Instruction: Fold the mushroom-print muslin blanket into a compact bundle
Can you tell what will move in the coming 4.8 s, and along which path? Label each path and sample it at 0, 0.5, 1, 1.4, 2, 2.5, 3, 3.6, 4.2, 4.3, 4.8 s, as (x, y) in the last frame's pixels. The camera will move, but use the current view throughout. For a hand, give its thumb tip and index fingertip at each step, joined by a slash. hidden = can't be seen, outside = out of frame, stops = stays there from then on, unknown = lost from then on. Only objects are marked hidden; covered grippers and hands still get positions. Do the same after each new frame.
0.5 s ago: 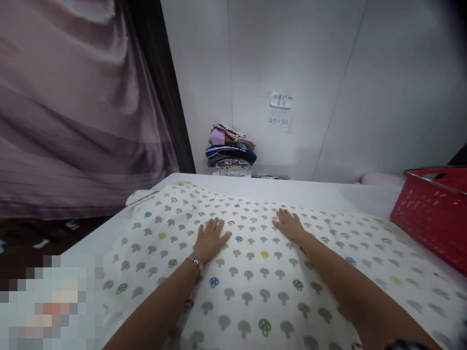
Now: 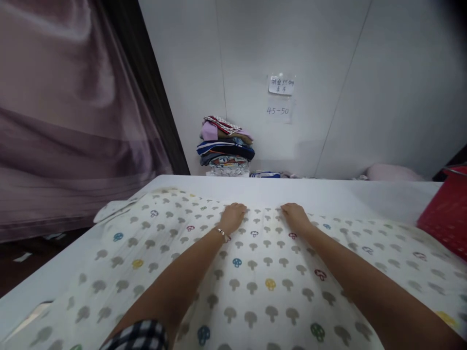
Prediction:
white mushroom-print muslin blanket: (270, 277) (271, 277) (270, 277) (267, 273) (265, 269) (264, 269) (262, 269) (262, 267) (264, 269) (263, 269) (267, 284)
left hand: (245, 213)/(248, 212) (246, 208)/(249, 208) (247, 203)/(249, 202) (260, 219)/(259, 208) (259, 218)/(259, 207) (260, 217)/(259, 207) (260, 217)/(259, 207) (259, 217)/(258, 206) stops
right hand: (284, 210)/(281, 211) (285, 211)/(281, 211) (282, 206)/(280, 208) (310, 209)/(306, 210) (321, 209)/(316, 208) (358, 217)/(349, 215) (361, 213)/(356, 210) (380, 215)/(375, 214) (418, 244)/(423, 237) (417, 243)/(423, 236) (430, 276)/(432, 263)

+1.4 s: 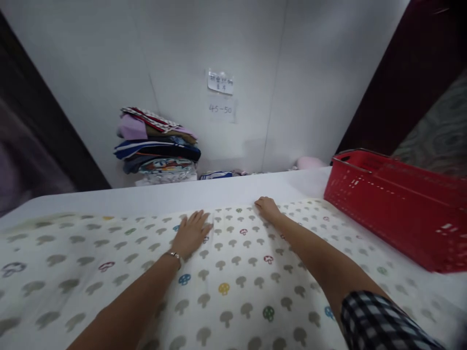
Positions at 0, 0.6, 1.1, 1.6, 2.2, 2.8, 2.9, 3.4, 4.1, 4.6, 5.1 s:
white mushroom-print muslin blanket: (223, 282) (220, 279) (219, 279) (217, 280) (217, 278) (219, 279) (219, 280) (224, 294) (232, 322) outside outside
left hand: (210, 227)/(208, 215) (209, 226)/(208, 214) (209, 225)/(208, 214) (210, 224)/(208, 214) (209, 225)/(207, 213) (209, 224)/(207, 213) (209, 224)/(207, 213) (209, 223)/(204, 211) outside/(158, 328) outside unknown
right hand: (257, 205)/(254, 206) (266, 202)/(263, 202) (292, 202)/(286, 202) (293, 198)/(290, 197) (305, 197)/(302, 197) (325, 212)/(328, 207) (325, 212)/(328, 206) (333, 232)/(333, 223) unknown

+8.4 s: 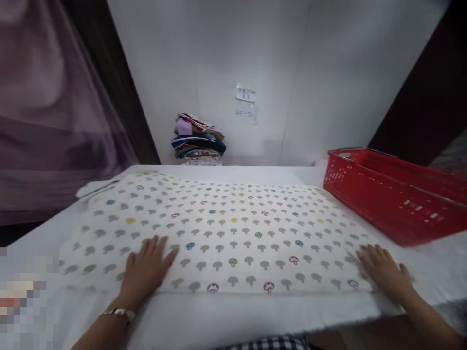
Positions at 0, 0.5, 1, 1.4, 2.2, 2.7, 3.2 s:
left hand: (170, 253)/(170, 241) (156, 257)/(145, 245) (159, 234)/(153, 225) (163, 233)/(158, 223) (164, 232)/(159, 224) (151, 204)/(142, 197) (149, 203)/(142, 197)

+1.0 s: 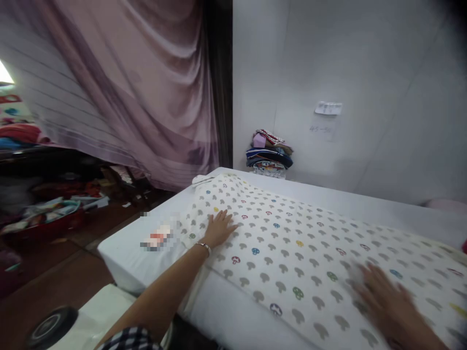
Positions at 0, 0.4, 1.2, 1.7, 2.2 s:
left hand: (235, 227)/(230, 217) (236, 227)/(233, 216) (237, 226)/(233, 217) (230, 199)/(225, 191) (229, 198)/(225, 192)

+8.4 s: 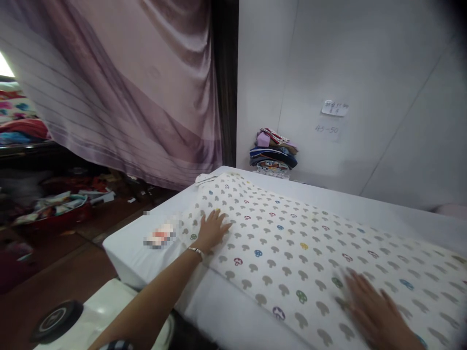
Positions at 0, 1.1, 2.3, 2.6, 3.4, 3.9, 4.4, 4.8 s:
white mushroom-print muslin blanket: (304, 252) (275, 242) (264, 234) (268, 239) (258, 228) (255, 224) stops
right hand: (352, 307)/(347, 278) (249, 195)/(252, 191) (252, 185)/(250, 188) (252, 183)/(251, 185) (243, 176)/(242, 177) (234, 172)/(235, 174) (236, 172)/(238, 171) (238, 172)/(239, 170)

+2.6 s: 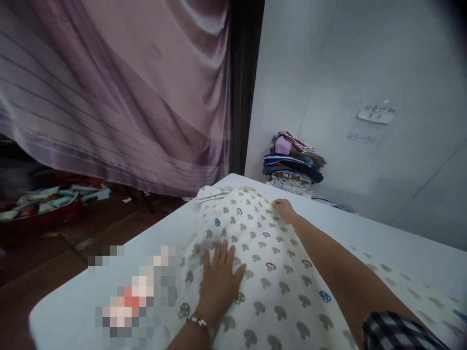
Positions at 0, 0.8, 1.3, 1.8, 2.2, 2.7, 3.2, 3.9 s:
white mushroom-print muslin blanket: (298, 297) (290, 288) (286, 282) (284, 281) (285, 281) (287, 286) (282, 289) (281, 290)
right hand: (273, 204)/(271, 205) (262, 195)/(260, 195) (252, 190)/(252, 191) (254, 188)/(256, 187) (257, 189)/(258, 187) (249, 191)/(252, 187) (255, 180)/(255, 180) (256, 177)/(254, 177)

